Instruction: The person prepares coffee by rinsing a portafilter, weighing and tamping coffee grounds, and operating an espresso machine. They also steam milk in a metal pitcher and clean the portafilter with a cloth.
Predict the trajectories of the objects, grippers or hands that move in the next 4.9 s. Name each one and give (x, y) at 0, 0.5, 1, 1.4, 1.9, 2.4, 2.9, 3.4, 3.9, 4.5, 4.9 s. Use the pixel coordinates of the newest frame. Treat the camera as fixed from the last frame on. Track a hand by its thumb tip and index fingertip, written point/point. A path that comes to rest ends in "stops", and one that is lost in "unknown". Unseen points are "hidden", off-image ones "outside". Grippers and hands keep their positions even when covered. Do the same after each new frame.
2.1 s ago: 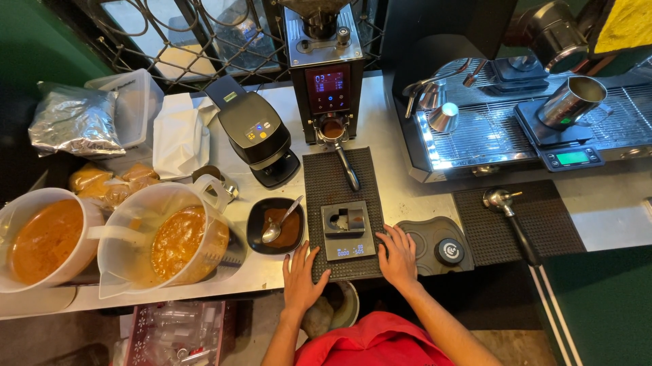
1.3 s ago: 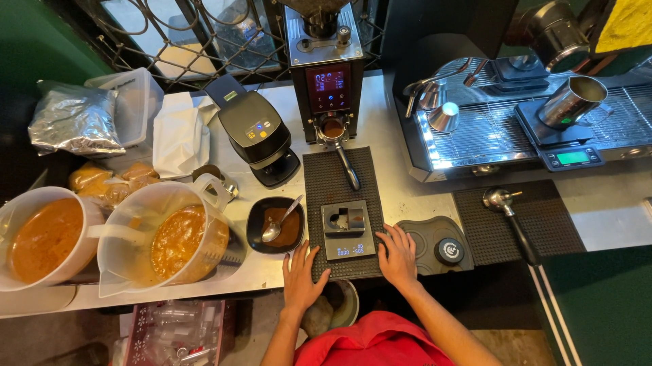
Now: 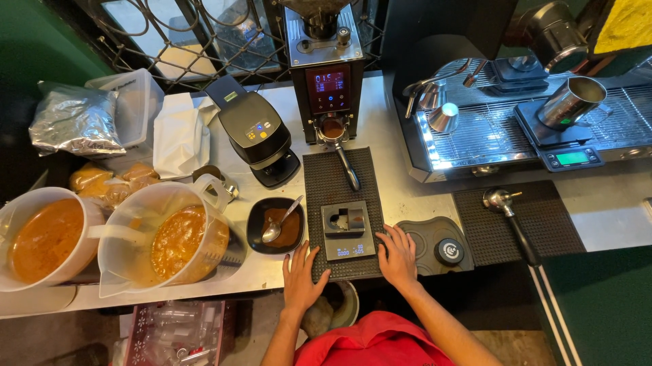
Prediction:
black-handled portafilter with coffee grounds: (339, 148) (339, 148) (339, 148) (339, 148) (339, 148) (339, 148) (334, 149) (339, 153) (365, 215) stops
metal dosing ring: (331, 128) (331, 128) (331, 128) (331, 128) (331, 128) (331, 128) (330, 130) (332, 134) (345, 210) (343, 216) (343, 216)
right hand: (381, 245)/(376, 235) (381, 245)/(376, 235) (382, 245)/(377, 235) (381, 245)/(377, 235) (382, 245)/(377, 235) (356, 163)/(359, 156) (337, 160)/(334, 174) (343, 162)/(342, 176) (378, 213)/(386, 227) (392, 208)/(390, 205) (383, 262)/(384, 245)

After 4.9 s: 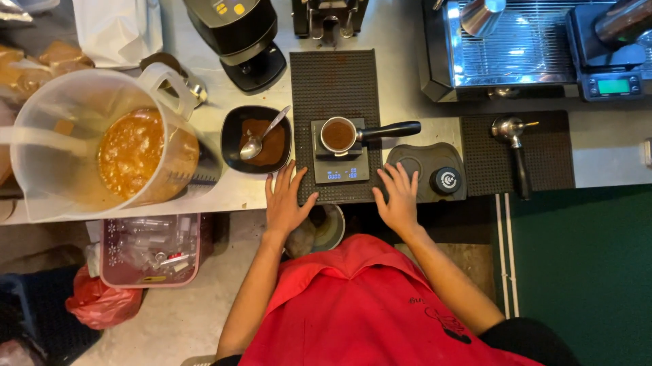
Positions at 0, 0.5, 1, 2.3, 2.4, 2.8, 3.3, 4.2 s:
black bowl of coffee grounds: (257, 139) (257, 139) (258, 167) (298, 184) (297, 185) (300, 182) (293, 180) (301, 182)
metal spoon: (264, 135) (264, 135) (264, 162) (371, 121) (367, 122) (382, 121) (380, 127) (357, 150)
left hand: (317, 195)/(305, 170) (254, 183)/(247, 180) (254, 184)/(234, 174) (283, 204)/(264, 186) (283, 204)/(264, 186) (284, 199)/(265, 182) (277, 198)/(261, 183) (283, 199)/(268, 184)
right hand: (376, 187)/(378, 170) (279, 161)/(300, 132) (291, 186)/(301, 151) (380, 115)/(379, 111) (377, 115)/(375, 111) (397, 109)/(396, 108) (389, 120)/(386, 117) (375, 140)/(366, 149)

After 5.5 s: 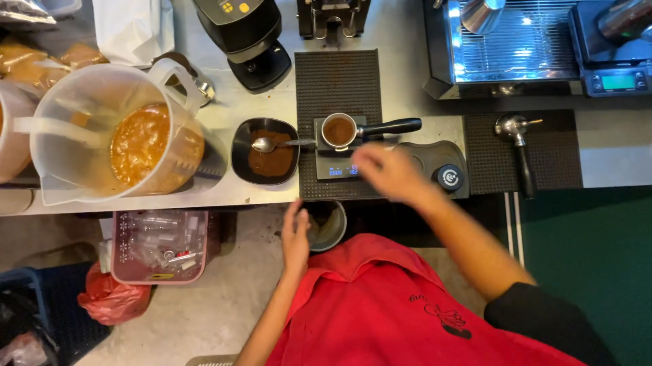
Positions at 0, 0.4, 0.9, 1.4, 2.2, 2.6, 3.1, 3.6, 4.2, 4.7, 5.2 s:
black-handled portafilter with coffee grounds: (363, 130) (360, 129) (418, 208) (418, 217) (415, 213) (416, 215) (419, 214) (419, 214) (418, 212) (419, 213) (412, 203)
round black coffee distributor: (448, 177) (448, 177) (448, 177) (448, 177) (448, 177) (446, 174) (425, 199) (424, 197) (421, 196) (442, 184) (461, 170)
metal dosing ring: (339, 129) (337, 124) (419, 188) (426, 200) (450, 164) stops
left hand: (303, 212)/(296, 198) (362, 215)/(369, 222) (381, 215)/(383, 210) (429, 220)/(435, 180) (450, 177)/(446, 142) (442, 198)/(453, 163) (422, 217)/(428, 185) (426, 218)/(430, 223) (420, 216)/(431, 189) (441, 204)/(454, 173) (479, 219)/(481, 194)
right hand: (354, 161)/(351, 159) (369, 125)/(389, 143) (425, 223)/(418, 240) (418, 230)/(410, 246) (427, 228)/(425, 243) (429, 227)/(427, 241) (432, 225)/(431, 241) (431, 226)/(429, 241) (431, 226)/(430, 242) (433, 226)/(432, 241) (442, 229)/(449, 247)

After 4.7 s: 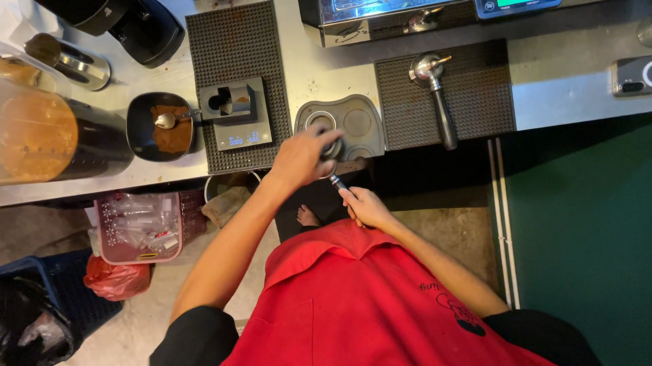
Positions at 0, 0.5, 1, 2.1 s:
black-handled portafilter with coffee grounds: (333, 179) (321, 169) (229, 104) (142, 39)
round black coffee distributor: (330, 146) (359, 128) (359, 128) hidden
left hand: (331, 168)/(342, 133) (374, 180)/(377, 153) (216, 170)/(206, 139) (245, 189)/(223, 157)
right hand: (343, 191)/(345, 207) (350, 194)/(357, 211) (240, 114)/(263, 140) (132, 51)/(150, 38)

